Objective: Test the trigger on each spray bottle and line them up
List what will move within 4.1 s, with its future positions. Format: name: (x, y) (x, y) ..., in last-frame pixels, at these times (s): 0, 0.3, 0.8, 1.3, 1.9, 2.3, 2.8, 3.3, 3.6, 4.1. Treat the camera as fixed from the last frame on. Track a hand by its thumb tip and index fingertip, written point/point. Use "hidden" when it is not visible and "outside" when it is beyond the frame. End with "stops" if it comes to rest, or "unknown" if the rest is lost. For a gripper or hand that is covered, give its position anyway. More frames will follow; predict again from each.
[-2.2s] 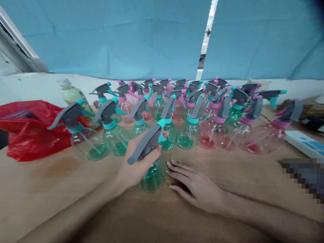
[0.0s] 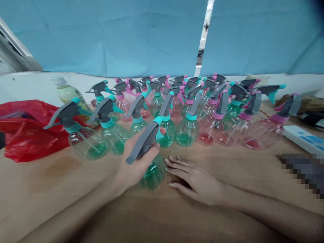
left hand: (159, 142)/(164, 129) (159, 143)/(164, 130) (158, 144)/(163, 131) (157, 148)/(166, 135) (156, 145)/(163, 138) (158, 138)/(164, 126) (159, 139)/(164, 128) (159, 139)/(164, 129) (159, 141)/(161, 137) (159, 143)/(165, 133)

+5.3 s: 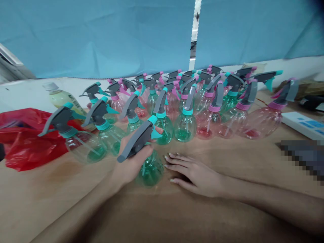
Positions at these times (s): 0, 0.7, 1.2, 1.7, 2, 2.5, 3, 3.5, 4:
left hand: (153, 144)/(160, 134) (153, 144)/(160, 132) (152, 144)/(160, 132) (152, 145)/(160, 132) (152, 146)/(160, 134) (152, 145)/(158, 137) (152, 142)/(157, 137) (158, 138)/(153, 137) (162, 161)/(141, 138)

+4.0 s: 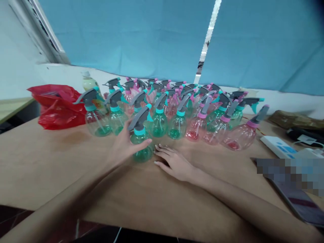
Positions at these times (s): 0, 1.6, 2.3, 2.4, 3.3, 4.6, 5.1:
green spray bottle with grey and teal trigger: (141, 140) hidden (84, 122) (84, 121) (84, 115) stops
green spray bottle with grey and teal trigger: (96, 117) (93, 124) (103, 122) (103, 122) (98, 131) (147, 136) (146, 136)
right hand: (157, 164)/(154, 153) (84, 124)/(101, 108) (94, 122)/(110, 111) (94, 122)/(111, 111) (88, 134)/(105, 122) (163, 156)/(159, 150) (163, 156)/(158, 147)

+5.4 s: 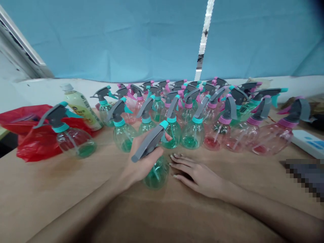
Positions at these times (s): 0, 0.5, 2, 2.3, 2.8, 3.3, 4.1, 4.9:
left hand: (160, 148)/(170, 138) (160, 150)/(165, 147) (162, 149)/(169, 132) (161, 148)/(168, 132) (161, 149)/(168, 132) (160, 150)/(169, 137) (159, 149)/(167, 138) (160, 147)/(168, 132)

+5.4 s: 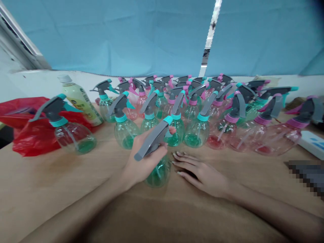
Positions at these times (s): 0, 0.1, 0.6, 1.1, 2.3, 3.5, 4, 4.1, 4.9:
left hand: (165, 146)/(173, 130) (164, 146)/(173, 131) (164, 147)/(173, 132) (162, 147)/(170, 144) (163, 146)/(173, 132) (163, 146)/(174, 135) (162, 148)/(170, 143) (162, 147)/(169, 144) (165, 145)/(174, 132)

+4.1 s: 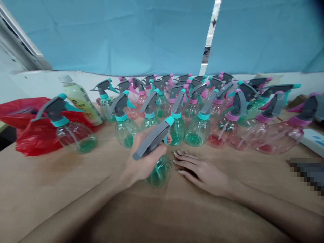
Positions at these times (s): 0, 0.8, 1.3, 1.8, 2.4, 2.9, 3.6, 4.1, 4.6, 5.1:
left hand: (163, 146)/(169, 143) (165, 144)/(174, 131) (165, 143)/(174, 128) (164, 143)/(173, 128) (165, 143)/(172, 130) (163, 143)/(171, 138) (165, 140)/(171, 139) (170, 137)/(171, 131) (174, 137)/(165, 132) (168, 149)/(160, 135)

